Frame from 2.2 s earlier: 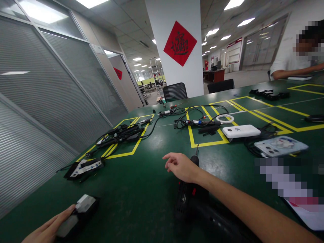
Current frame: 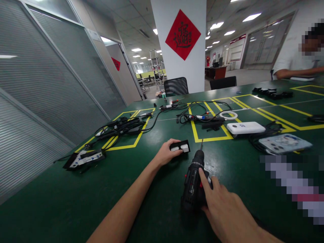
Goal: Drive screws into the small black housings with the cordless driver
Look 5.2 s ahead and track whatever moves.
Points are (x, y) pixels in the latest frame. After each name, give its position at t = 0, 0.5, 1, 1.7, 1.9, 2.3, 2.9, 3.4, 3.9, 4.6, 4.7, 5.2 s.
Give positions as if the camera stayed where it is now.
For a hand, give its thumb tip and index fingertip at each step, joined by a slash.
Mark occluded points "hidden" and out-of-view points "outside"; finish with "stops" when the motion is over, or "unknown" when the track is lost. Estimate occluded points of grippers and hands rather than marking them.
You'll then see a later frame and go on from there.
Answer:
small black housing with white inserts: (180, 147) (180, 148) (180, 148) (181, 146) (182, 144) (181, 140) (179, 139) stops
black and red cordless driver: (194, 182) (215, 156) (239, 166) (232, 173) (230, 175) (211, 166) (213, 160) (214, 159) (213, 160) (216, 158) stops
left hand: (182, 152)/(181, 143) (182, 152)/(183, 142) (182, 152)/(183, 148) (182, 150)/(184, 147) (185, 148)/(185, 144) (183, 146)/(185, 140) (181, 143)/(182, 139) stops
right hand: (210, 201)/(199, 169) (213, 171)/(213, 143) (222, 177)/(218, 176) unknown

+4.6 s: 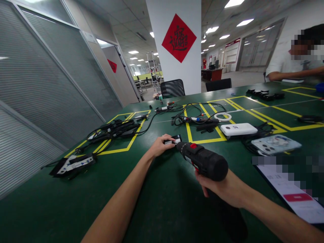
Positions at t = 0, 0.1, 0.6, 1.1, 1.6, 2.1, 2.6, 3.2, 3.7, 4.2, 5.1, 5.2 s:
right hand: (198, 180)/(193, 171) (198, 178)/(193, 171) (199, 177)/(196, 176) (199, 176)/(193, 166) (203, 182)/(199, 178) (203, 183)/(198, 179) (204, 182)/(197, 177) (201, 181)/(199, 180) (198, 179)/(196, 176) (199, 181)/(196, 180) (200, 183)/(195, 172) (199, 182)/(195, 172)

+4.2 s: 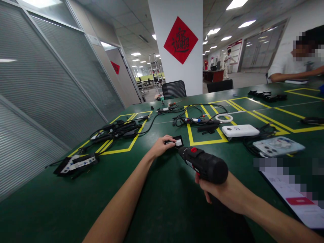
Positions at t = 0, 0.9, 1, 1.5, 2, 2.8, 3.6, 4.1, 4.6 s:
right hand: (199, 182)/(196, 181) (200, 183)/(196, 173) (199, 183)/(195, 173) (196, 185)/(192, 178) (197, 181)/(196, 180) (198, 192)/(191, 179) (199, 186)/(197, 183) stops

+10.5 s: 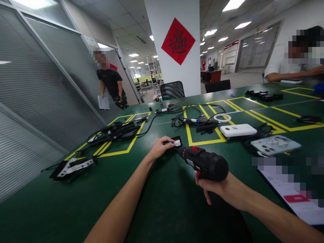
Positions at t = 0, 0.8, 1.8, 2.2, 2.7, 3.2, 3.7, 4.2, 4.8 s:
right hand: (198, 183)/(196, 182) (199, 183)/(196, 181) (198, 182)/(197, 183) (198, 183)/(197, 182) (198, 183)/(198, 181) (199, 184)/(197, 184) (200, 181)/(194, 176) (197, 180)/(195, 179) (195, 181)/(193, 179)

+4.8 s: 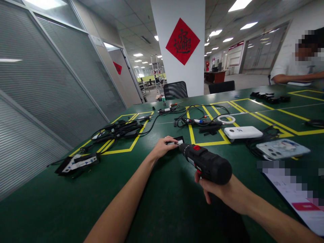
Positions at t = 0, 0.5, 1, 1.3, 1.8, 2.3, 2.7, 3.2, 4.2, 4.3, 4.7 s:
right hand: (199, 183)/(197, 181) (199, 180)/(197, 179) (201, 180)/(199, 178) (201, 179)/(195, 169) (201, 180)/(197, 179) (206, 189)/(200, 181) (206, 188)/(202, 184) (205, 188)/(204, 183) (204, 186)/(202, 182) (203, 186)/(202, 183) (203, 186)/(199, 182)

